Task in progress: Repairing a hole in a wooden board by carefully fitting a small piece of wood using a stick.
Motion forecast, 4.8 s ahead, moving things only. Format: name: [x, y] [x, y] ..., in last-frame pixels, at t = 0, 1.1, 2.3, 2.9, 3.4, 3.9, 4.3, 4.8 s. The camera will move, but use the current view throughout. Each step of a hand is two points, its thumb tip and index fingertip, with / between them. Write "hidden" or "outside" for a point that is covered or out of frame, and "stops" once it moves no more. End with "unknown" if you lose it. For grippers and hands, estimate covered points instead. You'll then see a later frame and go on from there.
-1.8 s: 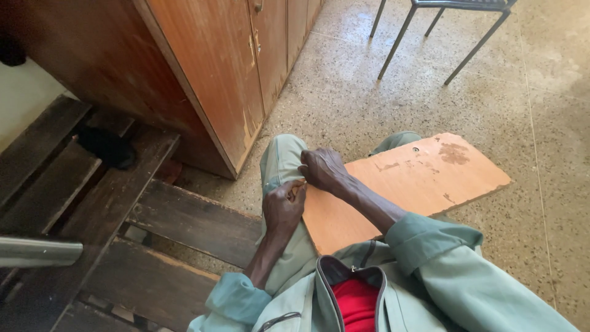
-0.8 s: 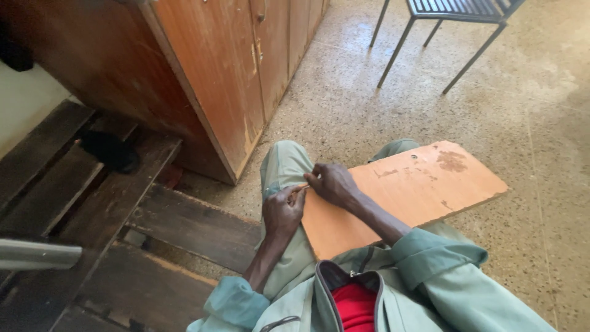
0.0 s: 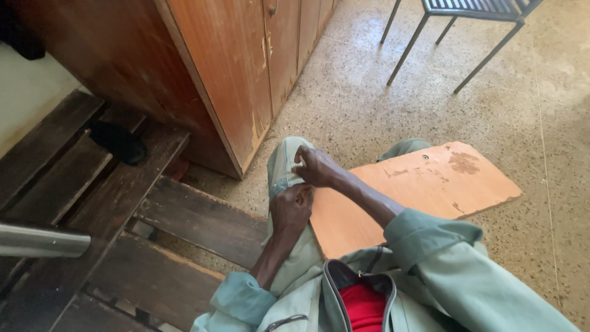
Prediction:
thin stick: [300, 165] hidden hidden hidden [318, 179] [318, 179] [318, 179] hidden
right hand: [293, 171]/[296, 161] [286, 175]/[285, 177] [295, 165]/[302, 164] [301, 166]/[311, 164] [311, 169]/[323, 168] [296, 170]/[305, 169] [313, 168]/[323, 171] [317, 186]/[328, 189]

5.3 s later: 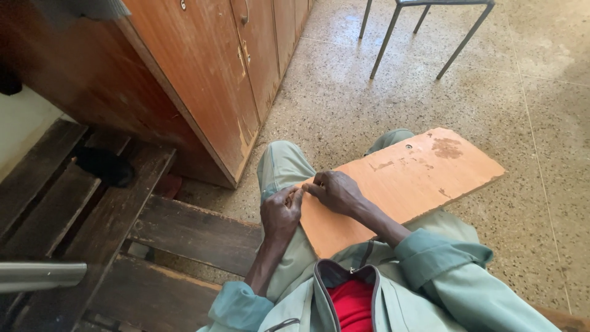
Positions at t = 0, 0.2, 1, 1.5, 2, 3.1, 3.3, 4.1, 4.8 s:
right hand: [306, 186]/[316, 191] [308, 186]/[317, 191] [308, 187]/[317, 189] [310, 184]/[318, 187] [310, 180]/[318, 182] [315, 174]/[321, 175] stops

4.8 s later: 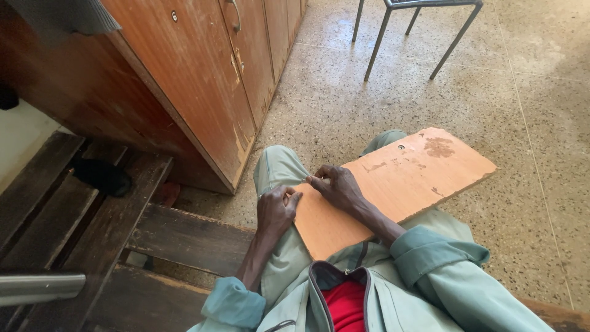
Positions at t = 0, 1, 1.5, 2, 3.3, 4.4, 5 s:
thin stick: [309, 177] [309, 176] [309, 177] [309, 177] [303, 187] stops

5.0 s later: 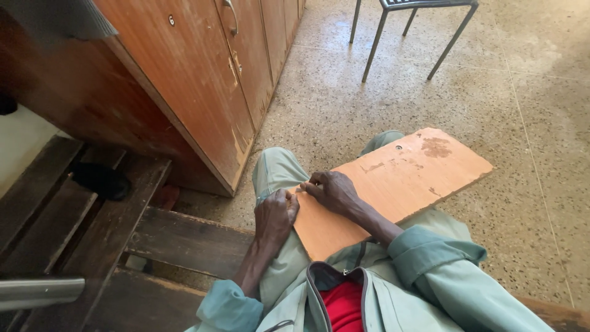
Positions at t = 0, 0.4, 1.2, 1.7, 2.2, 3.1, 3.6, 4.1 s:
thin stick: [300, 190] [299, 188] [299, 189] [297, 189] [297, 192] [293, 195] [297, 192] [285, 190]
left hand: [294, 196]/[289, 201] [294, 196]/[288, 201] [297, 197]/[289, 201] [298, 195]/[290, 200] [294, 195]/[289, 200] [289, 191]/[288, 193] [289, 188]/[288, 193] [284, 189]/[287, 192]
right hand: [303, 186]/[311, 188] [303, 185]/[310, 187] [303, 186]/[310, 187] [300, 187]/[304, 186] [298, 191]/[302, 190] [294, 196]/[294, 192] [297, 193]/[300, 193] [288, 194]/[293, 192]

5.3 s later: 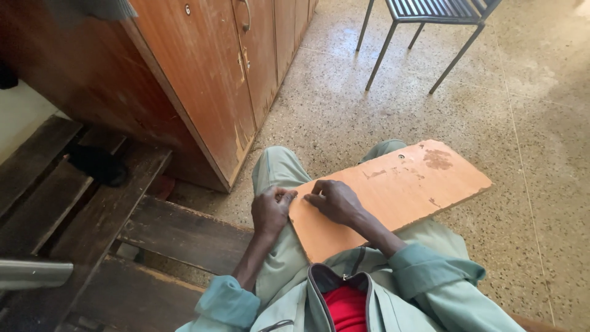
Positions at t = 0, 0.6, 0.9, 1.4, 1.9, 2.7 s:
thin stick: hidden [311, 192] [305, 192] [302, 194] stops
left hand: [297, 190]/[287, 194] [303, 190]/[298, 194] stops
right hand: [309, 197]/[314, 198] [313, 195]/[313, 190] [307, 193]/[303, 192] stops

